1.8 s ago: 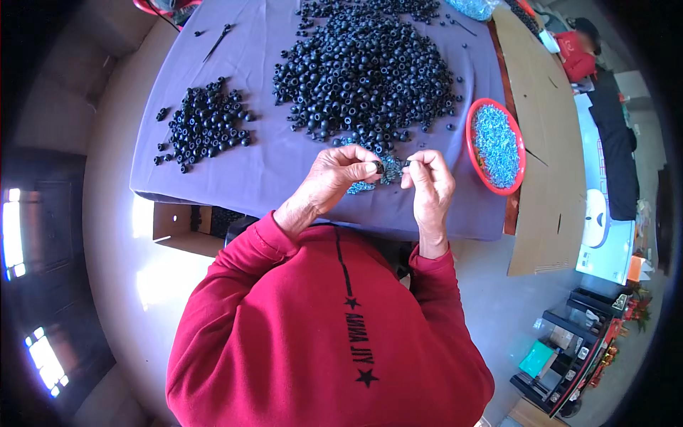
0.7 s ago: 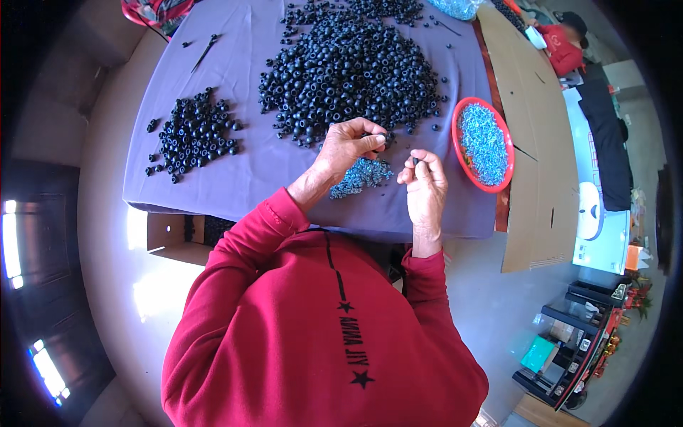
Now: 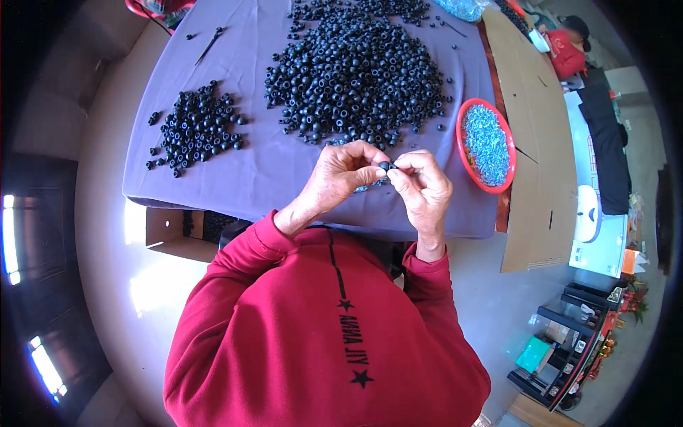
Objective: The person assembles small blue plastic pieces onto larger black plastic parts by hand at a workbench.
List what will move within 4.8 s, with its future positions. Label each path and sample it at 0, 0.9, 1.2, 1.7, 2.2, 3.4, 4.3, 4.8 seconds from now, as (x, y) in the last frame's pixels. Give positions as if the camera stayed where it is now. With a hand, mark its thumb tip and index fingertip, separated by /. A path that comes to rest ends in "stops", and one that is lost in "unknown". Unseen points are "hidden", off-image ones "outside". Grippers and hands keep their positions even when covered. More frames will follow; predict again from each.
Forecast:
large black plastic part: (384, 167) (380, 173) (374, 180) (323, 145) hidden hidden hidden hidden
large black plastic part: hidden hidden hidden hidden hidden (347, 176) (362, 177) (366, 182)
left hand: (381, 172)/(386, 162) (375, 173)/(378, 170) (372, 181)/(373, 180) (316, 154)/(313, 146) (240, 98)/(237, 91) (343, 175)/(348, 171) (361, 186)/(362, 172) (365, 192)/(367, 179)
right hand: (393, 172)/(399, 165) (373, 185)/(386, 165) (371, 181)/(380, 176) (356, 186)/(378, 156) (385, 183)/(390, 174) (395, 173)/(395, 166) (378, 174)/(379, 169) (378, 182)/(382, 177)

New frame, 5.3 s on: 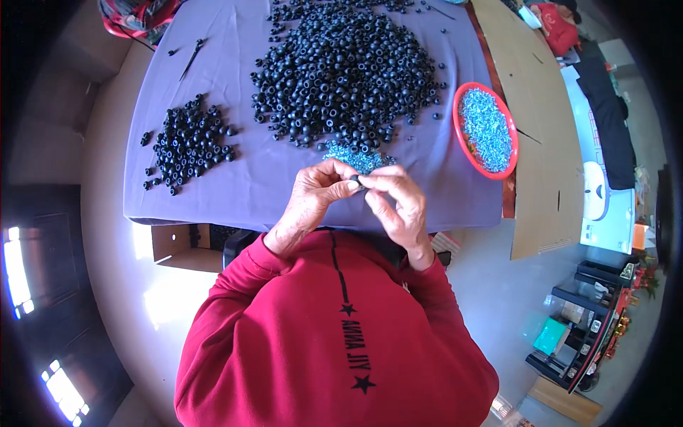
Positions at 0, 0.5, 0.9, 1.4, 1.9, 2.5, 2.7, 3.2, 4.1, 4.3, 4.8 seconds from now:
large black plastic part: (355, 180) (339, 187) (341, 187) (344, 187) (341, 167) (361, 167) (359, 166) (356, 167) (356, 194) (298, 162) (268, 159)
small black plastic cap: hidden hidden hidden hidden (402, 129) (372, 161) (368, 161) (364, 162) hidden hidden hidden
left hand: (355, 186)/(354, 178) (337, 191)/(338, 185) (341, 192)/(342, 186) (343, 191)/(344, 185) (345, 172)/(345, 164) (364, 174)/(365, 162) (364, 172)/(363, 161) (357, 169)/(360, 161) (350, 193)/(352, 188) (302, 170)/(296, 163) (255, 158)/(247, 150)
right hand: (376, 187)/(372, 176) (399, 117)/(399, 117) (402, 121)/(403, 117) (385, 120)/(391, 121) (408, 129)/(404, 123) (375, 162)/(380, 162) (373, 161)/(377, 162) (370, 172)/(370, 156) (352, 193)/(364, 191) (380, 166)/(387, 155) (395, 137)/(400, 135)

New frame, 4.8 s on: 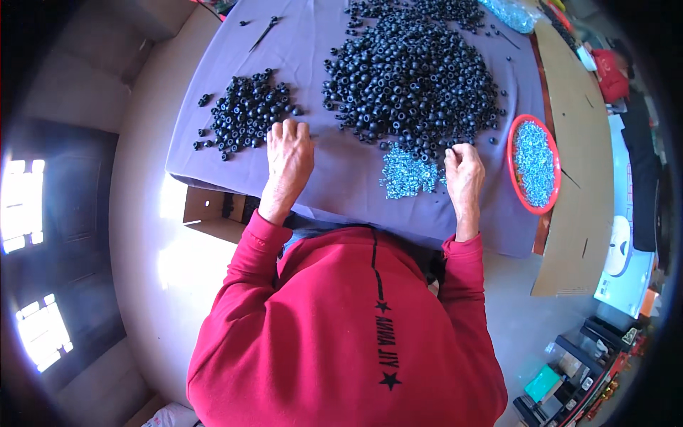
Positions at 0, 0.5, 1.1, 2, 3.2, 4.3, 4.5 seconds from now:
large black plastic part: (330, 145) (302, 138) stops
large black plastic part: hidden (441, 176) (400, 182) (413, 177) (409, 172) (384, 164) (388, 160)
small blue plastic piece: hidden hidden hidden (442, 171) (433, 186) (406, 206) (399, 207)
left hand: (312, 142)/(307, 133) (435, 180)/(438, 176) (400, 191)/(405, 179) (411, 185)/(416, 173) (401, 172)/(408, 168) (388, 180)/(381, 157) (385, 171)/(388, 152)
right hand: (450, 151)/(455, 151) (444, 180)/(449, 171) (446, 189)/(450, 183) (449, 170)/(447, 168) (438, 186)/(441, 183) (407, 210)/(415, 208) (402, 210)/(408, 209)

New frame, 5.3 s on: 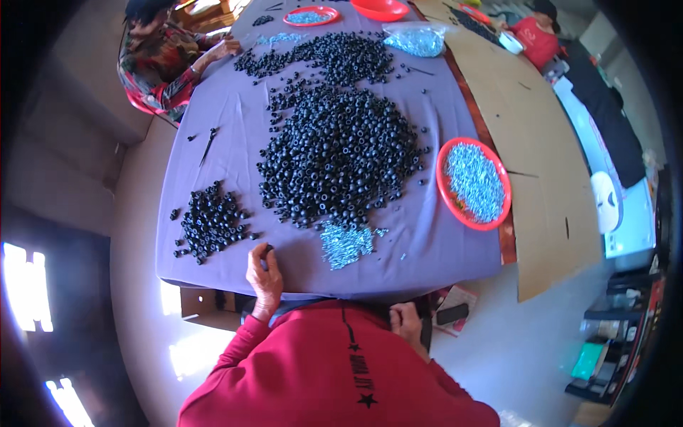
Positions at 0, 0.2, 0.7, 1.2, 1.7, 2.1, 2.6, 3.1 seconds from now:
large black plastic part: (268, 249) (265, 251) (275, 249) (312, 253) (314, 252) (347, 273) (330, 257) (339, 288)
small blue plastic piece: hidden hidden hidden hidden hidden hidden (346, 271) (342, 287)
left hand: (270, 252)/(265, 245) (267, 254)/(263, 246) (277, 251)/(274, 245) (311, 252)/(314, 247) (309, 253)/(314, 246) (343, 276)/(348, 270) (322, 260)/(332, 253) (337, 289)/(339, 281)
right hand: (395, 309)/(396, 308) (391, 306)/(393, 309) (390, 301)/(391, 302) (385, 297)/(385, 295) (384, 257)/(384, 252) (350, 279)/(354, 278) (358, 269)/(359, 265) (344, 283)/(350, 283)

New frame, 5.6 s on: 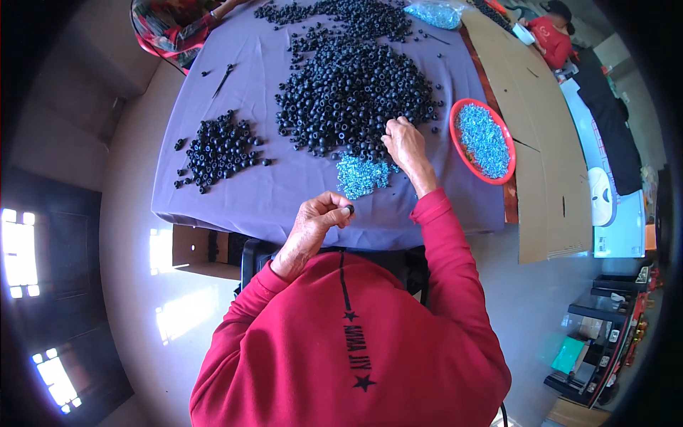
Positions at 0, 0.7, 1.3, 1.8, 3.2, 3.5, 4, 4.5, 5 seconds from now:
large black plastic part: hidden (344, 176) (351, 186) (353, 192) (357, 212) (346, 207) (349, 195) (352, 193) (297, 189)
small black plastic cap: hidden (371, 163) (361, 184) (362, 190) (365, 207) (357, 204) hidden hidden hidden
right hand: (387, 135)/(390, 132) (376, 164)/(370, 159) (364, 191)/(367, 181) (366, 194)/(366, 186) (367, 209)/(371, 205) (358, 210)/(359, 200) (354, 195)/(358, 188) (352, 196)/(357, 189) (393, 188)/(398, 178)

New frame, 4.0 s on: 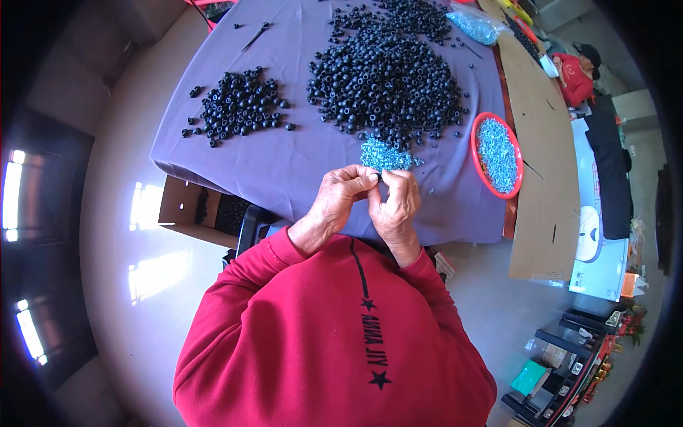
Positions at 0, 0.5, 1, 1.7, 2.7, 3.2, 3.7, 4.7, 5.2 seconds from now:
large black plastic part: (379, 177) (379, 177) (323, 160) (252, 143) stops
large black plastic part: hidden hidden hidden hidden (385, 151) (364, 169) (371, 186) (378, 191) (384, 205)
small blue plastic piece: hidden hidden hidden hidden hidden hidden (415, 160) (383, 192) hidden
left hand: (371, 175)/(375, 176) (373, 177)/(375, 176) (269, 126)/(269, 120) (307, 103)/(309, 97) (374, 149)/(382, 145) (359, 169)/(364, 168) (365, 183)/(372, 182) (374, 193)/(379, 186) (383, 210)/(385, 205)
right hand: (378, 179)/(385, 173) (374, 179)/(382, 174) (411, 181)/(418, 172) (412, 190)/(414, 185) (396, 157)/(401, 148) (442, 170)/(444, 168) (421, 163)/(423, 159) (387, 194)/(392, 192) (390, 205)/(393, 211)

